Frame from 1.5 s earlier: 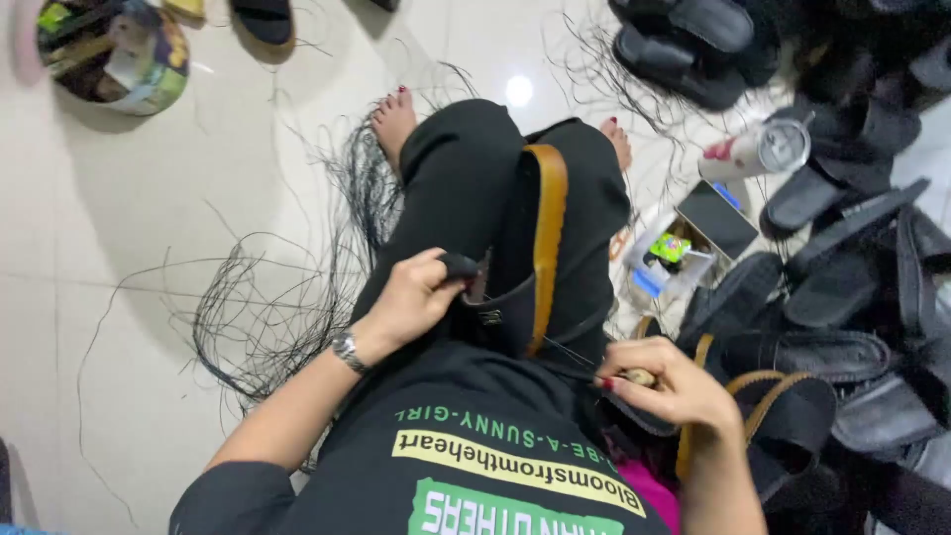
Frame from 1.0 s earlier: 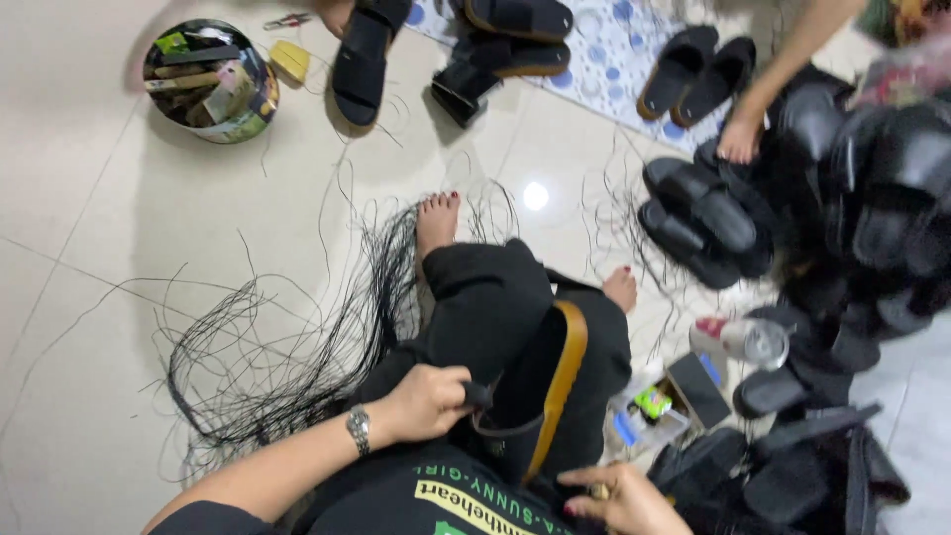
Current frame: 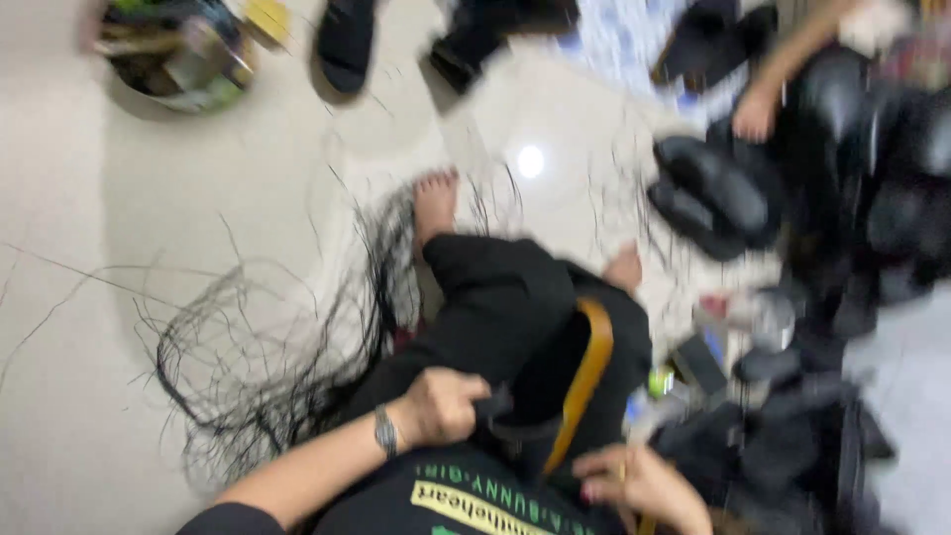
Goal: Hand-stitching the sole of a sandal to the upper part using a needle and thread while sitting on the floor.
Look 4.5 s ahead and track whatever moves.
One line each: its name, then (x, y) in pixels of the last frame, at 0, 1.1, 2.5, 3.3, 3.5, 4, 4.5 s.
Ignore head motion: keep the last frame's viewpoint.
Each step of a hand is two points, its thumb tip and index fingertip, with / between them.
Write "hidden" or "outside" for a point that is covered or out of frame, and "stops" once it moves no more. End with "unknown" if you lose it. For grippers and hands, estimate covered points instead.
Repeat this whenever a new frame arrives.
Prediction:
black sandal with tan sole: (562, 389) (544, 356) (544, 356) (555, 363) (555, 361) (563, 361) (555, 358)
wooden-handled stitching awl: (618, 473) hidden (593, 471) (608, 469) (593, 475) (589, 479) hidden
black stitching thread: hidden (486, 377) (478, 422) hidden hidden hidden hidden
left hand: (477, 407)/(475, 413) (442, 359)/(451, 339) (470, 444)/(422, 440) (561, 420)/(534, 408) (562, 426)/(545, 418) (548, 427)/(537, 422) (543, 422)/(541, 418)
right hand: (592, 495)/(581, 479) outside (560, 448)/(563, 455) (602, 476)/(576, 445) (595, 491)/(575, 444) (592, 496)/(577, 449) (562, 466)/(553, 442)

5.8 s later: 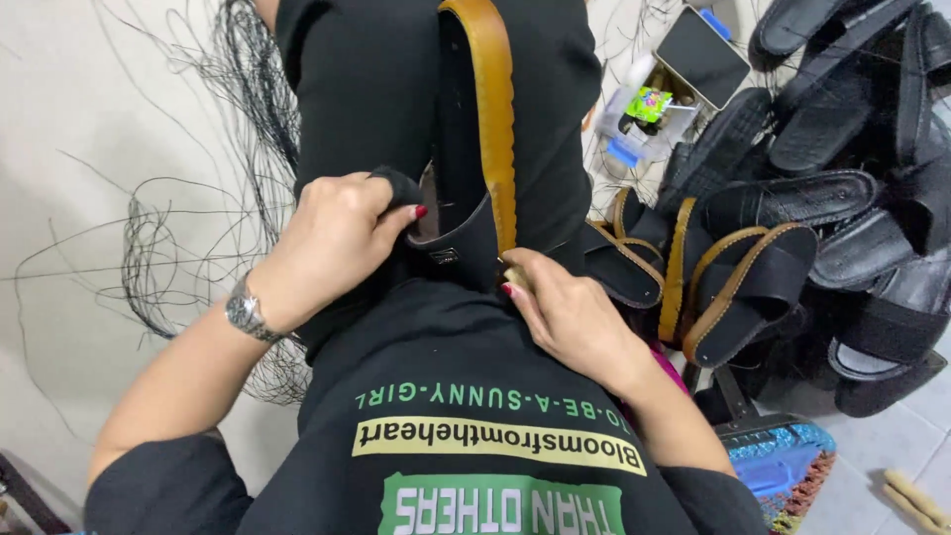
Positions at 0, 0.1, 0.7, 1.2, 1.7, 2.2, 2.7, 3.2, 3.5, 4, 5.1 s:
wooden-handled stitching awl: (514, 276) (510, 272) (551, 260) (558, 256) (648, 240) (740, 224) (757, 254) (546, 273) (545, 252) (567, 259) (548, 259)
black stitching thread: hidden hidden (445, 195) (406, 195) (388, 213) (405, 214) (397, 245) (414, 265) hidden hidden hidden
left hand: (413, 214)/(386, 223) (439, 239)/(414, 238) (410, 189)/(417, 172) (382, 186)/(386, 172) (338, 210)/(324, 226) (377, 230)/(384, 204) (361, 300)/(376, 300) (383, 276)/(337, 299) (208, 160)/(170, 178) (470, 232)/(423, 225) (468, 239)/(418, 244)
right hand: (512, 287)/(509, 253) (510, 285)/(503, 252) (527, 254)/(527, 230) (559, 246)/(550, 230) (941, 283)/(935, 288) (742, 237)/(758, 192) (761, 249)/(761, 192) (519, 256)/(525, 264) (567, 267)/(550, 228) (561, 275)/(526, 239) (543, 272)/(511, 247)

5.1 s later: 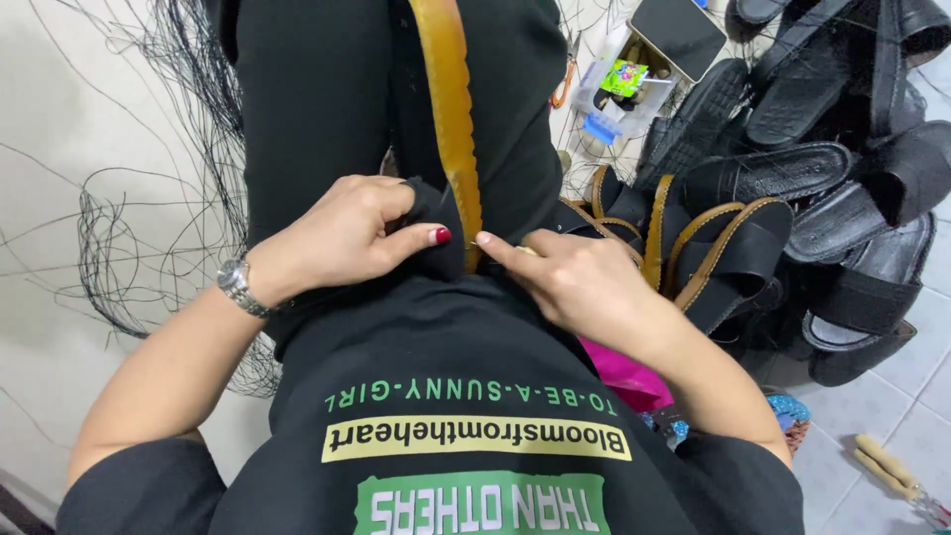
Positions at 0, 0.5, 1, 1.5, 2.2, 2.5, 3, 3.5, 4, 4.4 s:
black sandal with tan sole: (449, 137) (443, 138) (567, 191) (451, 125) (457, 121) (465, 130) (456, 131) stops
wooden-handled stitching awl: (523, 250) (531, 252) (539, 254) (548, 257) (488, 252) (507, 260) (546, 262) (597, 226) (818, 219) (549, 239)
black stitching thread: hidden hidden (451, 300) (466, 287) (484, 269) (492, 261) (400, 182) (374, 183) hidden hidden
left hand: (437, 233)/(383, 240) (440, 226)/(386, 232) (421, 317)/(372, 324) (382, 254)/(403, 235) (409, 205)/(385, 209) (414, 245)/(399, 246) (382, 184)/(383, 172) (330, 182)/(319, 197) (353, 233)/(337, 219) (387, 263)/(407, 223)
right hand: (518, 265)/(483, 239) (486, 261)/(468, 236) (591, 226)/(701, 164) (468, 113)/outside (493, 267)/(490, 242) (560, 301)/(518, 254) (501, 272)/(501, 270) (564, 193)/(559, 193) (782, 191)/(824, 169) (512, 227)/(519, 234)

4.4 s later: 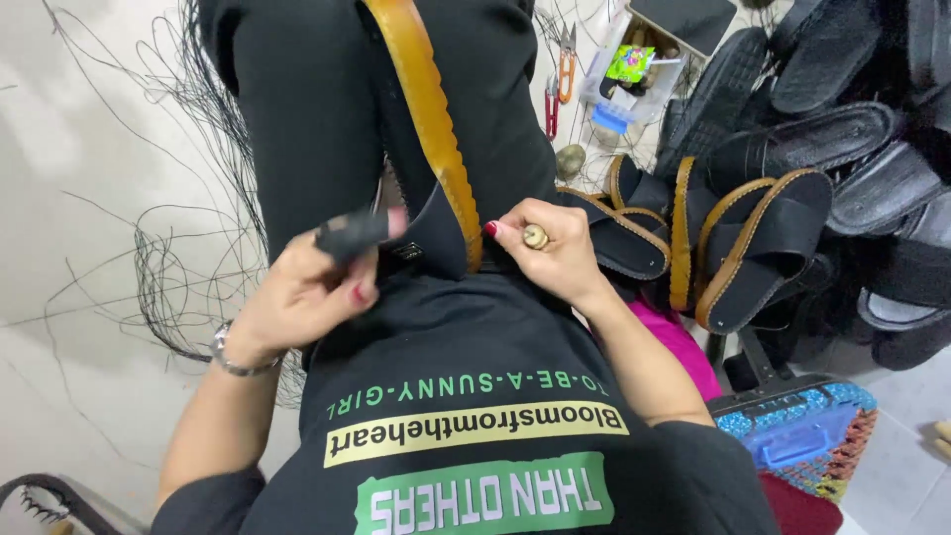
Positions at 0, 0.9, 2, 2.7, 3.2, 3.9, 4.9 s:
black sandal with tan sole: (426, 141) (420, 141) (421, 148) (429, 144) (402, 143) (399, 151) (414, 142)
wooden-handled stitching awl: (533, 236) (519, 245) (470, 256) hidden hidden (518, 253) (557, 258)
black stitching thread: hidden hidden hidden hidden hidden (477, 250) (495, 239)
left hand: (369, 282)/(384, 240) (379, 247)/(325, 263) (424, 245)/(407, 262) (392, 256)/(399, 256) (371, 305)/(387, 297) (381, 248)/(374, 243) (323, 196)/(328, 180)
right hand: (496, 228)/(505, 234) (510, 256)/(465, 233) (492, 272)/(468, 254) (477, 267)/(455, 244) (441, 277)/(420, 236) (575, 314)/(548, 253) (556, 247)/(536, 247)

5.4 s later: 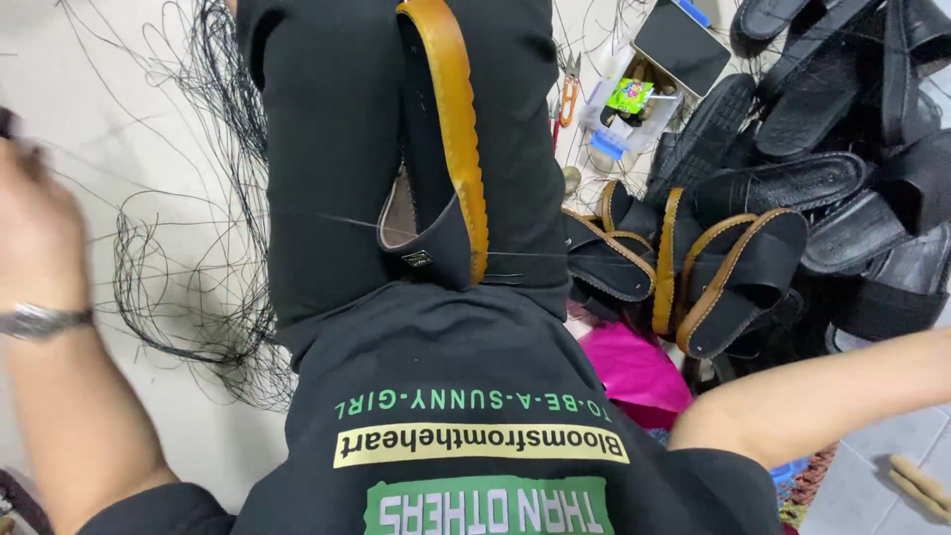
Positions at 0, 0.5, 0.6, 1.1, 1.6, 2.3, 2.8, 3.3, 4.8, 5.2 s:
black sandal with tan sole: (440, 149) (440, 149) (440, 149) (440, 149) (443, 153) (438, 151) (445, 150) (541, 189) (444, 143) (444, 148)
wooden-handled stitching awl: (550, 272) (533, 272) (543, 262) (513, 267) (535, 254) (505, 259) hidden hidden (546, 264) (535, 261)
black stitching thread: (520, 254) (370, 271) (493, 249) (369, 274) hidden hidden hidden (456, 295) hidden hidden
right hand: outside/(919, 218) (502, 267)/(502, 250) (501, 258)/(505, 256) (487, 256)/(487, 255) (528, 268)/(487, 242) (510, 274)/(470, 243) (485, 269)/(473, 241) (559, 213)/(681, 128) (542, 282)/(503, 243) (529, 269)/(487, 241)

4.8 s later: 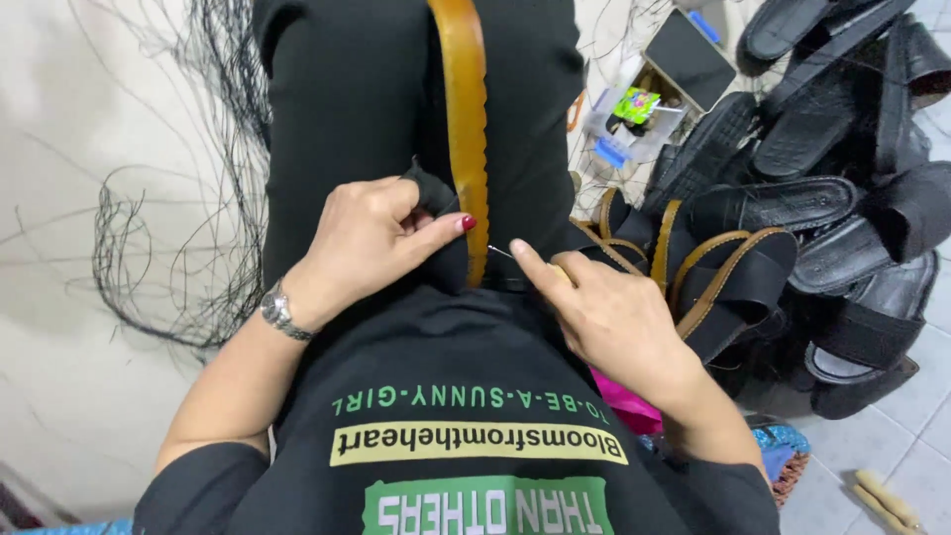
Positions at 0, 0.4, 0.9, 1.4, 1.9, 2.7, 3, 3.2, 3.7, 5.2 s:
black sandal with tan sole: (461, 146) (460, 150) (463, 152) (461, 151) (549, 191) (468, 151) (461, 157) (465, 165) (455, 147) (455, 147)
wooden-handled stitching awl: (553, 270) (542, 267) (528, 266) (511, 265) hidden hidden (489, 268) (542, 287) (538, 279) hidden
black stitching thread: hidden hidden hidden hidden (465, 303) (438, 245) (479, 262) (510, 275) (406, 210) (526, 244)
left hand: (469, 225)/(416, 236) (466, 218)/(421, 235) (470, 229)/(420, 243) (479, 242)/(437, 250) (417, 323)/(379, 326) (417, 244)/(410, 249) (412, 235)/(395, 244) (420, 261)/(408, 262) (389, 211)/(394, 194) (216, 195)/(192, 172)
right hand: (547, 288)/(512, 247) (536, 274)/(496, 244) (531, 281)/(496, 246) (501, 242)/(514, 166) (573, 211)/(685, 126) (468, 254)/(469, 249) (500, 282)/(499, 266) (603, 322)/(569, 287) (506, 290)/(508, 290) unknown

